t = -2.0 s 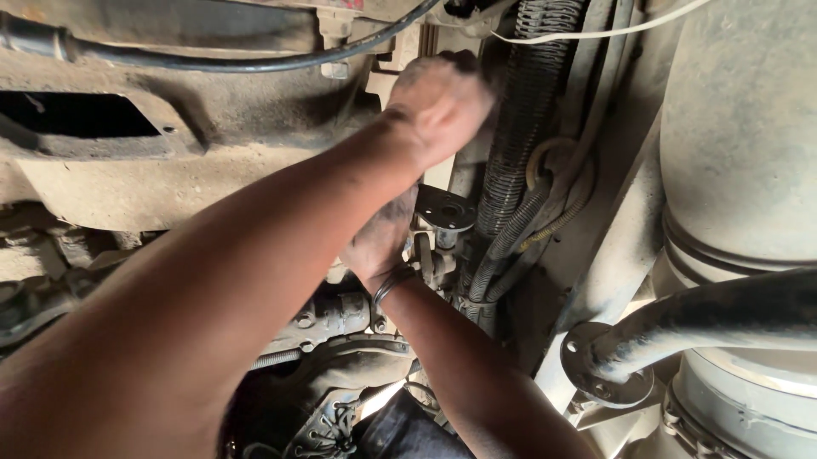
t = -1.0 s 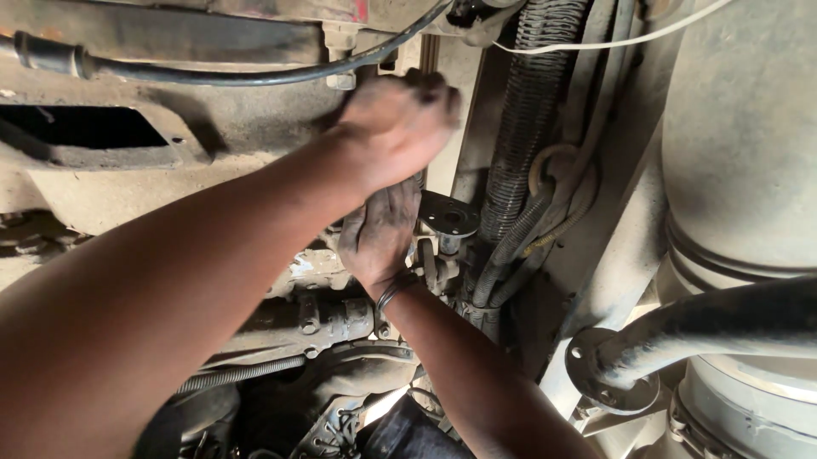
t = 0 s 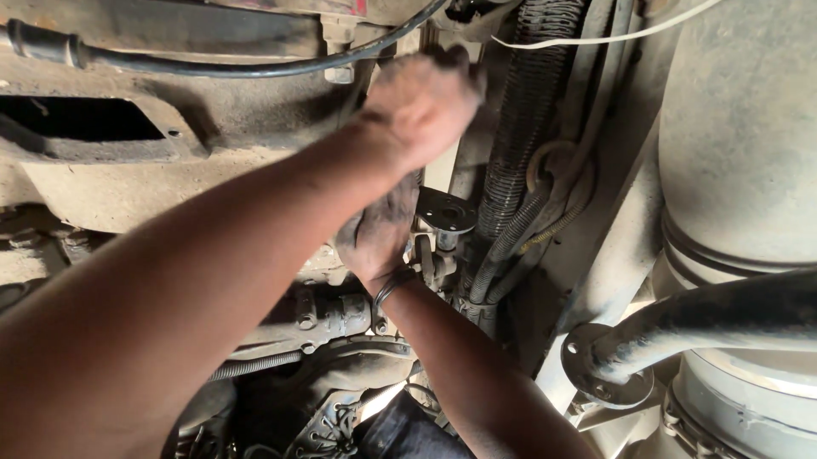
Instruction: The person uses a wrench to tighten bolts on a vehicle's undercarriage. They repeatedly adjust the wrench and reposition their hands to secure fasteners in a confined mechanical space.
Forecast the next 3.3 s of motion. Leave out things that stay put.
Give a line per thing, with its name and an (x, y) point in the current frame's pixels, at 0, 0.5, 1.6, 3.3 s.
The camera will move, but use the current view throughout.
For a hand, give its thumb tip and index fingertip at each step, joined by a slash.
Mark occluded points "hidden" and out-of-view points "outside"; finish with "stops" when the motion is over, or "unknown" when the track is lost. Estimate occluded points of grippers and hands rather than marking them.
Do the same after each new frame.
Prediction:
left hand: (472, 89)/(443, 96) (437, 94)/(430, 98) (478, 117)/(472, 112) (411, 104)/(419, 69)
right hand: (344, 199)/(368, 162) (354, 196)/(374, 159) (336, 217)/(349, 179) (353, 196)/(373, 163)

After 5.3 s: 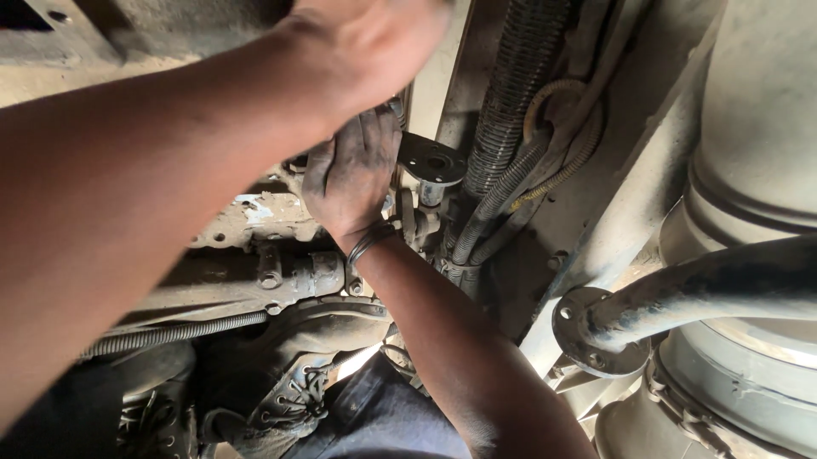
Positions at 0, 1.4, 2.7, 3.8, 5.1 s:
metal ring wrench: hidden (410, 21) outside (443, 47) outside
left hand: (396, 19)/(382, 15) (480, 56)/(468, 52) outside (334, 90)/(343, 17) (327, 84)/(334, 24)
right hand: (322, 133)/(344, 96) (302, 169)/(318, 123) (309, 164)/(323, 125) (449, 23)/(439, 21) outside

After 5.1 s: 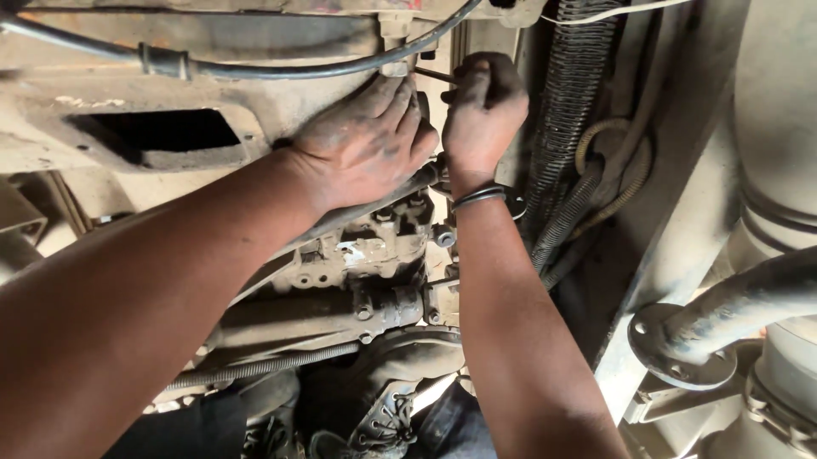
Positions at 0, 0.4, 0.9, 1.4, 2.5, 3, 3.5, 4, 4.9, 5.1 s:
metal ring wrench: (449, 79) (476, 74) (475, 82) (471, 81) (471, 91) (475, 89) (455, 95) (472, 83) (456, 93) (461, 89)
left hand: (411, 154)/(414, 110) (415, 150)/(397, 117) (423, 155)/(408, 93) (419, 146)/(406, 116) (418, 150)/(416, 114) (420, 150)/(410, 116) (413, 151)/(407, 122) (425, 155)/(391, 100) (412, 150)/(403, 112) (413, 149)/(405, 120)
right hand: (480, 73)/(464, 68) (541, 71)/(510, 70) (484, 60)/(466, 55) (483, 58)/(472, 71) (489, 61)/(473, 63) (489, 69)/(466, 65) (441, 70)/(429, 73) (463, 62)/(465, 64) (431, 79)/(423, 84) (441, 62)/(431, 72)

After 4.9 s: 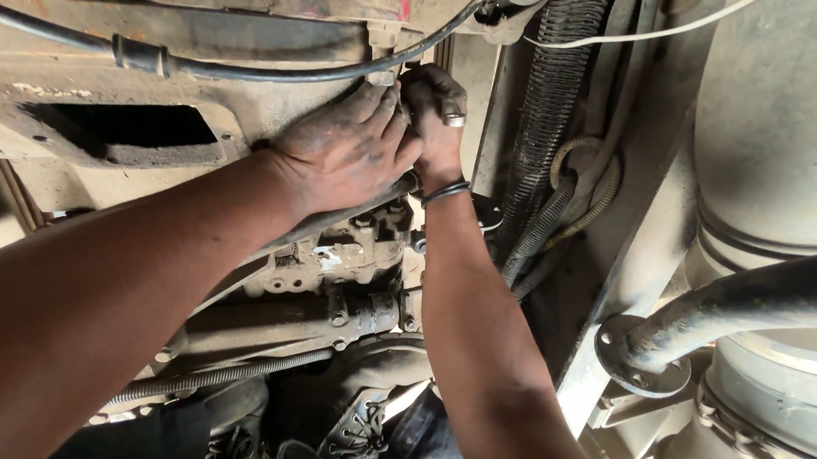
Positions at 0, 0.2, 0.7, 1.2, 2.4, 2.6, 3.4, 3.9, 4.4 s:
metal ring wrench: (439, 102) (444, 98) (446, 91) (442, 100) (455, 107) (461, 105) (458, 102) (453, 84) (454, 84)
left hand: (394, 156)/(387, 118) (396, 155)/(388, 126) (391, 161)/(391, 124) (393, 161)/(387, 121) (474, 87)/(461, 104) (471, 94)/(449, 101) (462, 98)/(467, 94) (457, 65)/(460, 52) (498, 65)/(495, 73)
right hand: (415, 86)/(407, 90) (425, 70)/(415, 79) (433, 67)/(423, 76) (439, 70)/(427, 88) (423, 98)/(429, 90) (428, 91)/(433, 82) (463, 166)/(459, 167) (466, 177)/(464, 166) (479, 186)/(494, 178)

